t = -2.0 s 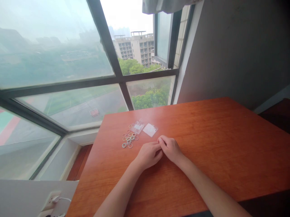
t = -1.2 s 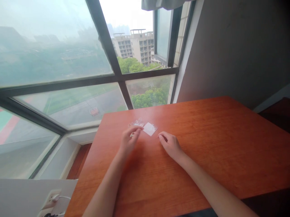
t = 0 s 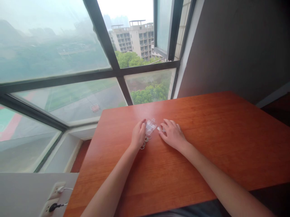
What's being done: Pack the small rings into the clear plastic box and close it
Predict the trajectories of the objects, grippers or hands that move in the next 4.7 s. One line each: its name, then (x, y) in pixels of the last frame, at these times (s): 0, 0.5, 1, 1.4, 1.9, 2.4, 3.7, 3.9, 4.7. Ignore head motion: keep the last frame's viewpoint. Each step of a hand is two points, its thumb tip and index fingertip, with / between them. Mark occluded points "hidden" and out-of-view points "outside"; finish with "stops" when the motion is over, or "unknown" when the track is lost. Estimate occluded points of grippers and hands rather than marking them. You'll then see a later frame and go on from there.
clear plastic box: (150, 127) (157, 128) (155, 123) stops
clear plastic lid: (162, 129) (169, 125) (168, 123) (167, 122) (166, 121) (168, 121) (173, 124) (173, 123) (170, 121)
pile of small rings: (145, 141) (150, 143) (148, 144) (148, 144) (148, 144) (148, 144) (152, 141) (156, 141) (156, 141)
left hand: (144, 123)/(146, 120) (151, 125)/(152, 121) (150, 126)/(151, 119) (149, 128)/(150, 122) (149, 127)/(150, 122) (149, 127)/(150, 122) (150, 155)/(154, 144) (156, 154)/(161, 144) (148, 145)/(153, 138)
right hand: (160, 132)/(160, 127) (162, 124)/(164, 124) (160, 118)/(161, 118) (159, 118)/(157, 117) (172, 125)/(162, 117) (167, 124)/(166, 114) (179, 126)/(167, 119) (175, 122)/(169, 115) (176, 123)/(164, 118)

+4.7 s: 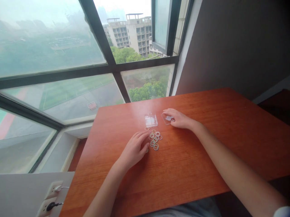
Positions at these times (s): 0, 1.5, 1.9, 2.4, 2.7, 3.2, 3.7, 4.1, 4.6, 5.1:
pile of small rings: (155, 139) (159, 140) (159, 137) (159, 140) (161, 140) (158, 143) stops
left hand: (147, 144)/(152, 136) (150, 145)/(153, 143) (156, 151)/(158, 153) (154, 138)/(154, 139) (155, 134)/(158, 131) (155, 147)/(157, 139) (155, 145)/(158, 141) (150, 133)/(151, 135) (152, 136)/(154, 137) (147, 130)/(149, 128)
right hand: (174, 121)/(163, 115) (168, 144)/(165, 141) (165, 148)/(163, 151) (167, 141)/(165, 141) (169, 136)/(167, 135) (164, 131)/(158, 129) (164, 130)/(161, 132) (162, 131)/(160, 133) (163, 130)/(159, 132) (160, 126)/(157, 125)

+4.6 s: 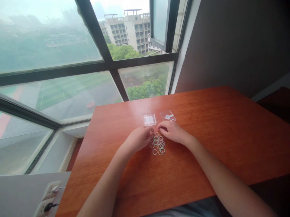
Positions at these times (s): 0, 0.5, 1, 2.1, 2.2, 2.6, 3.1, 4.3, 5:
clear plastic box: (150, 119) (151, 121) (155, 125) stops
clear plastic lid: (168, 116) (168, 116) (168, 118) (167, 122) stops
left hand: (150, 136)/(152, 136) (145, 129)/(148, 128) (149, 132)/(150, 133) (146, 138)/(148, 140) (145, 138)/(148, 140) (146, 139)/(148, 141) (145, 141)/(146, 144) (146, 143)/(147, 146) (148, 148)/(151, 149)
right hand: (162, 129)/(158, 131) (159, 125)/(155, 124) (169, 124)/(168, 125) (166, 135)/(164, 138) (166, 136)/(165, 138) (164, 139)/(165, 141) (165, 149)/(163, 148) (162, 138)/(162, 138) (160, 143)/(159, 144)

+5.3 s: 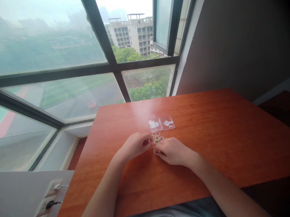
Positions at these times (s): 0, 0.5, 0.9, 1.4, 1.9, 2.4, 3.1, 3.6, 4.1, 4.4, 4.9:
small pale ring: (156, 151) (155, 151) (155, 155) (160, 132) (154, 120) hidden hidden hidden hidden hidden hidden
small pale ring: (152, 140) (151, 122) (150, 121) hidden hidden hidden hidden hidden hidden hidden hidden
small pale ring: hidden hidden hidden hidden hidden (162, 136) (158, 134) (153, 119) hidden hidden hidden
small pale ring: hidden hidden hidden hidden hidden hidden hidden hidden hidden (162, 141) (152, 122)
left hand: (149, 143)/(150, 145) (150, 124)/(150, 125) (148, 123)/(150, 122) (146, 133)/(148, 133) (147, 134)/(150, 135) (153, 139)/(155, 141) (152, 137)/(154, 139) (151, 137)/(153, 137) (161, 140)/(160, 143) (161, 141)/(161, 143) (149, 124)/(150, 125)
right hand: (160, 153)/(158, 155) (159, 153)/(159, 156) (158, 156)/(159, 158) (162, 135)/(163, 137) (156, 120)/(156, 121) (165, 135)/(165, 138) (162, 134)/(162, 136) (156, 119)/(155, 119) (164, 119)/(163, 119) (163, 119)/(162, 119) (163, 126)/(162, 127)

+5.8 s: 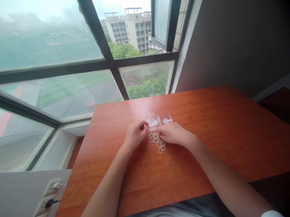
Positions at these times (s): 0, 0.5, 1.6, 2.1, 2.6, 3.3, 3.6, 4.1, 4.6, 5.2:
small pale ring: hidden hidden hidden hidden hidden hidden hidden hidden (161, 136) (161, 120)
left hand: (147, 126)/(148, 127) (146, 127)/(147, 128) (148, 133)/(149, 134) (150, 135)/(152, 136) (148, 135)/(150, 136) (148, 140)/(151, 141) (149, 139)/(151, 141) (146, 138)/(146, 141) (150, 140)/(152, 142) (153, 144)/(155, 146)
right hand: (163, 135)/(162, 138) (160, 128)/(159, 129) (165, 128)/(163, 130) (169, 130)/(166, 133) (167, 141)/(163, 143) (162, 137)/(159, 139) (160, 138)/(159, 140) (167, 136)/(165, 139) (164, 136)/(165, 138) (164, 123)/(163, 124)

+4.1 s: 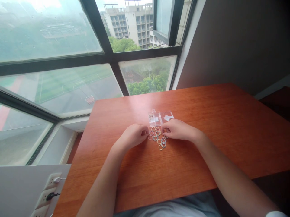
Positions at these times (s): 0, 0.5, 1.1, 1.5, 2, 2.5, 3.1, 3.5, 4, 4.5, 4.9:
small pale ring: hidden (161, 133) (161, 117) (156, 115) hidden hidden hidden hidden hidden hidden hidden
small pale ring: hidden hidden hidden hidden hidden hidden (160, 138) (156, 115) (153, 115) hidden hidden
small pale ring: hidden hidden hidden hidden hidden hidden hidden (162, 139) (162, 139) (156, 138) (154, 118)
left hand: (145, 135)/(145, 138) (149, 137)/(151, 138) (153, 140)/(155, 143) (152, 140)/(154, 142) (153, 141)/(155, 143) (157, 141)/(155, 144) (157, 139)/(157, 142) (154, 116)/(155, 117) (147, 118)/(149, 118) (144, 126)/(146, 125) (147, 126)/(149, 126)
right hand: (167, 133)/(165, 136) (164, 133)/(165, 135) (165, 119)/(164, 120) (159, 114)/(159, 115) (165, 117)/(164, 118) (165, 118)/(164, 119) (166, 117)/(165, 118) (165, 120)/(163, 121) (163, 126)/(160, 127) (162, 144)/(162, 147) (158, 123)/(156, 124)

